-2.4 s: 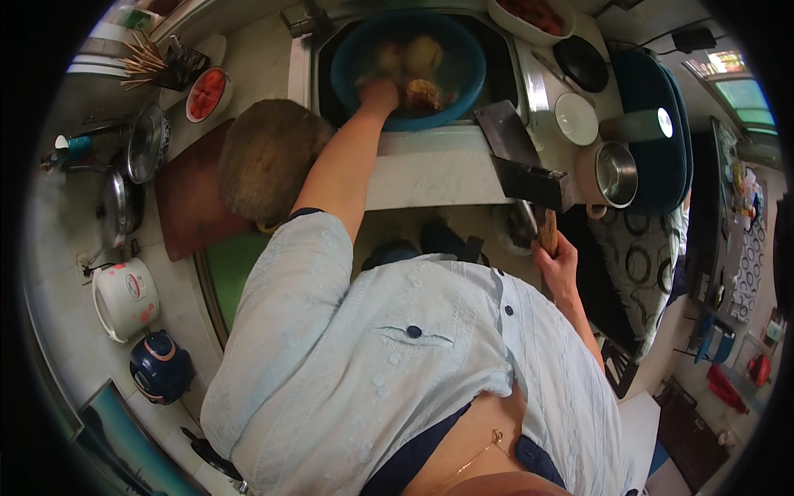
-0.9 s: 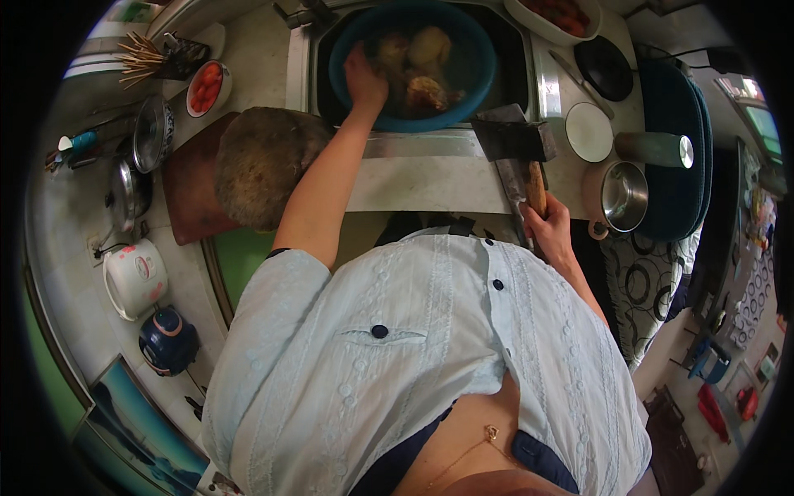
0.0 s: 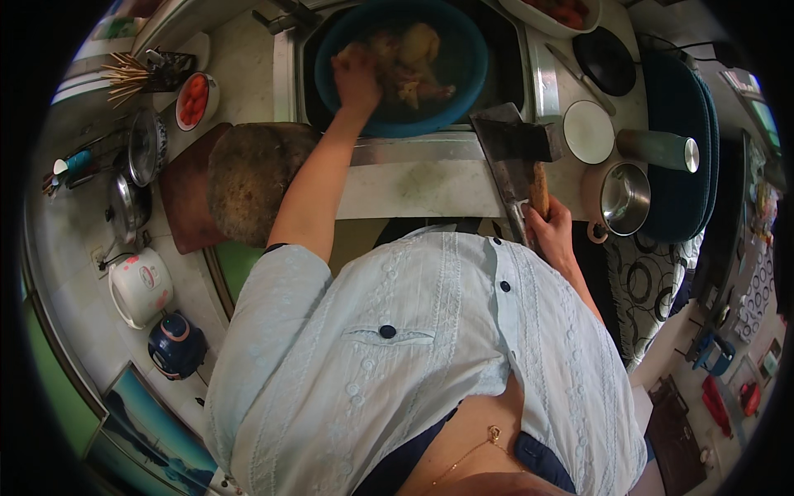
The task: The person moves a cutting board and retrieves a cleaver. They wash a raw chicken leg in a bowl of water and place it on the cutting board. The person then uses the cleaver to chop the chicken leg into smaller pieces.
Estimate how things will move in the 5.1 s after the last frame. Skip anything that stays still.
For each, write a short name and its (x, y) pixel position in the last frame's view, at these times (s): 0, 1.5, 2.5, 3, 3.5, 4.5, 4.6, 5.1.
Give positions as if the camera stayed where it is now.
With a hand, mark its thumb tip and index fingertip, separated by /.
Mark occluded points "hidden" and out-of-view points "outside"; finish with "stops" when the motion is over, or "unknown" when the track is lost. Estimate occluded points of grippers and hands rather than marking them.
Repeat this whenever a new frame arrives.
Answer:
raw chicken leg: (409, 56) (409, 49) (400, 40) (248, 130) (242, 175) (250, 150) (252, 147) (251, 154)
axe with wooden handle: (536, 167) (537, 180) (530, 140) (461, 122) (373, 163) (361, 190) (361, 201) (428, 152)
left hand: (376, 77)/(369, 58) (434, 72)/(426, 74) (373, 73)/(358, 40) (238, 170)/(239, 179) (248, 208)/(235, 197) (255, 171)/(231, 147) (255, 164)/(238, 139) (238, 161)/(232, 149)
right hand: (526, 208)/(529, 209) (529, 217)/(533, 222) (520, 186)/(524, 188) (452, 168)/(460, 168) (384, 218)/(396, 215) (364, 242)/(370, 236) (358, 246)/(364, 240) (412, 202)/(417, 204)

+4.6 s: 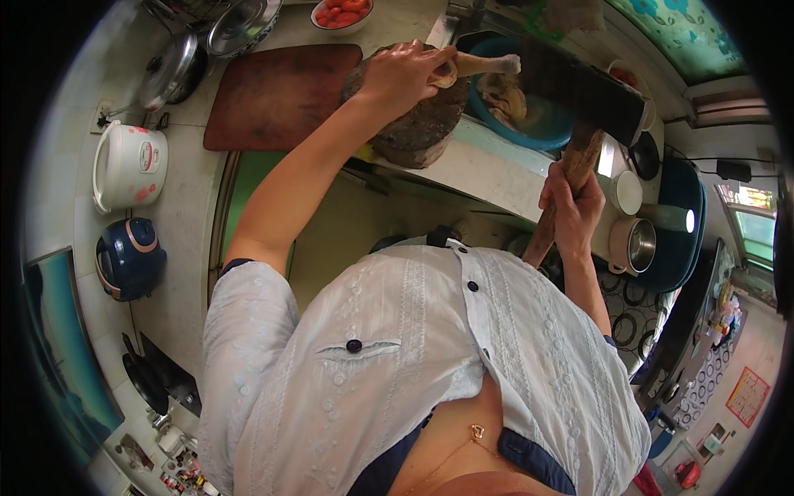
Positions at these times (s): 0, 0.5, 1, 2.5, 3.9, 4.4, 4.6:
raw chicken leg: (449, 66) (451, 69) (446, 78) (438, 49) (420, 73) (421, 70) (427, 66)
axe with wooden handle: (583, 139) (601, 141) (536, 126) (604, 151) (525, 54) (539, 89) (554, 89)
left hand: (431, 81)/(448, 51) (434, 65)/(438, 53) (435, 80)/(426, 73) (443, 4)/outside (381, 93)/(367, 84) (386, 90)/(385, 73) (399, 93)/(400, 70)
right hand: (554, 169)/(553, 169) (574, 166)/(571, 171) (517, 164)/(522, 171) (580, 180)/(578, 186) (503, 98)/(513, 98) (526, 124)/(539, 133) (541, 123)/(546, 136)

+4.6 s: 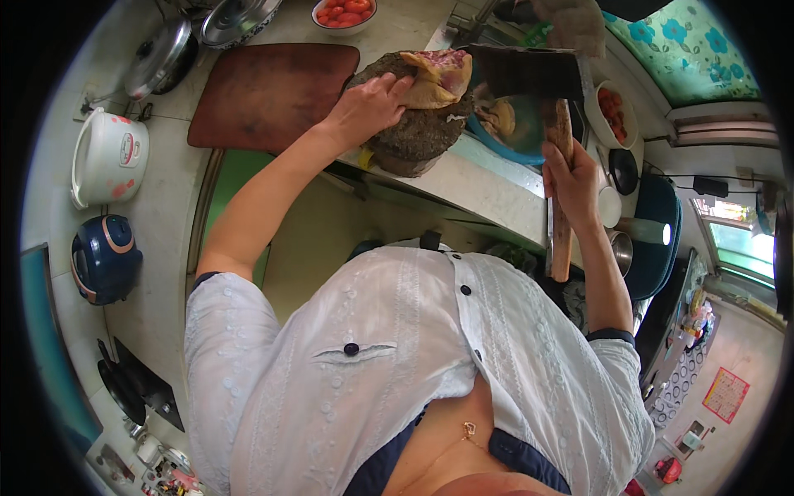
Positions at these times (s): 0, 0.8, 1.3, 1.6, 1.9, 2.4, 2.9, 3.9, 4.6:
raw chicken leg: (434, 78) (396, 93) (400, 79) (391, 86) (413, 91) (411, 83) (400, 85) (432, 78) (424, 78)
axe with wooden handle: (558, 114) (441, 131) (435, 151) (423, 146) (503, 199) (540, 185) (541, 178) (546, 254) (546, 254)
steel cleaver: (550, 229) (550, 229) (550, 229) (550, 229) (550, 229) (550, 229) (550, 229) (594, 183) (432, 79)
left hand: (403, 103)/(406, 79) (398, 132)/(380, 109) (380, 72)/(376, 80) (382, 88)/(380, 95) (380, 98)/(371, 106) (376, 87)/(368, 95) (380, 121)/(366, 115) (381, 85)/(383, 78) (378, 99)/(375, 84)
right hand: (544, 145)/(546, 157) (468, 148)/(480, 161) (469, 136)/(480, 150) (451, 139)/(466, 145) (499, 161)/(508, 172) (523, 199)/(530, 196) (511, 191)/(520, 191) (571, 222)/(566, 220) (480, 147)/(483, 134)

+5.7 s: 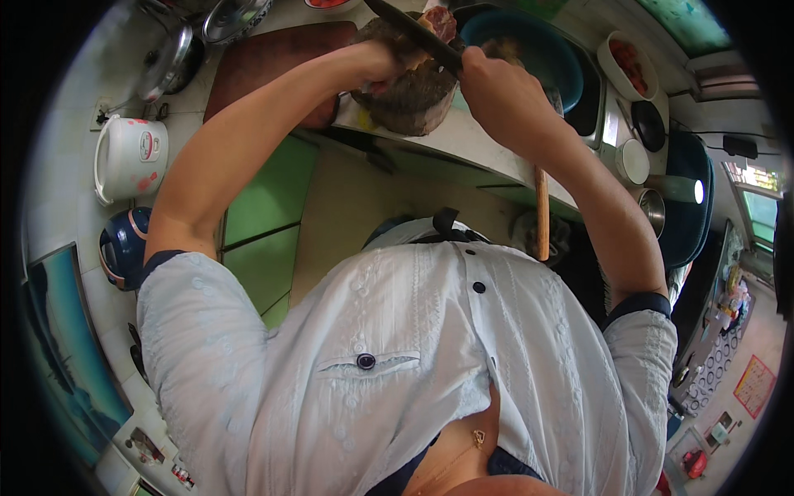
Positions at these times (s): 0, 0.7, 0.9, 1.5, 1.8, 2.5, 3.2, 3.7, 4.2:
raw chicken leg: (429, 30) (437, 30) (437, 31) (439, 53) (445, 63) (450, 67) (428, 44) (420, 29) (417, 24)
steel cleaver: (416, 32) (420, 31) (421, 35) (447, 43) (475, 48) (464, 38) (444, 27) (409, 14) (416, 33)
left hand: (418, 61)/(414, 62) (410, 74)/(414, 76) (416, 81)/(416, 80) (437, 77)/(416, 67) (437, 90)/(421, 67) (439, 92)/(427, 67) (422, 58)/(424, 66) (408, 57)/(387, 57) (395, 64)/(385, 57)
right hand: (477, 83)/(479, 73) (450, 64)/(466, 66) (459, 71)/(477, 71) (478, 90)/(491, 99) (503, 80)/(511, 102) (490, 58)/(504, 81) (472, 62)/(482, 64) (448, 44)/(459, 43) (462, 65)/(474, 64)

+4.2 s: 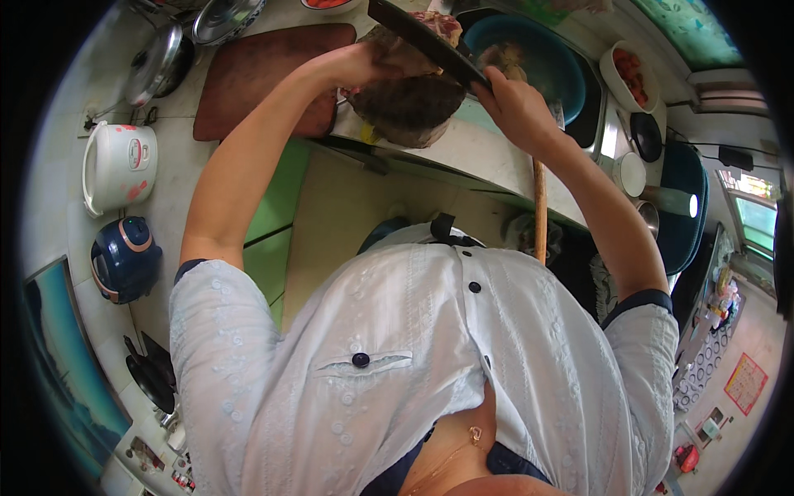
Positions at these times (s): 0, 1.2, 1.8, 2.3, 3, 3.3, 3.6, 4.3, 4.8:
raw chicken leg: (424, 32) (423, 34) (441, 43) (392, 45) (393, 56) (412, 92) (438, 211) (449, 277) (445, 234)
round wooden chopping block: (407, 97) (407, 97) (407, 97) (407, 97) (413, 93) (428, 151) (437, 257) (438, 293) (438, 248)
steel cleaver: (424, 43) (593, 183) (587, 188) stops
left hand: (399, 76)/(388, 66) (408, 51)/(399, 47) (414, 71)/(390, 41) (363, 54)/(351, 45) (364, 50)/(375, 56) (390, 77)/(401, 77) (419, 182)/(425, 169) (441, 265)/(444, 259) (438, 226)/(442, 216)
right hand: (472, 82)/(484, 81) (577, 219)/(589, 203) (560, 168)/(578, 148) (475, 94)/(470, 99) (463, 111)/(448, 101) (479, 176)/(476, 158) (470, 282)/(475, 262) (444, 307)/(444, 294) (442, 261)/(442, 252)

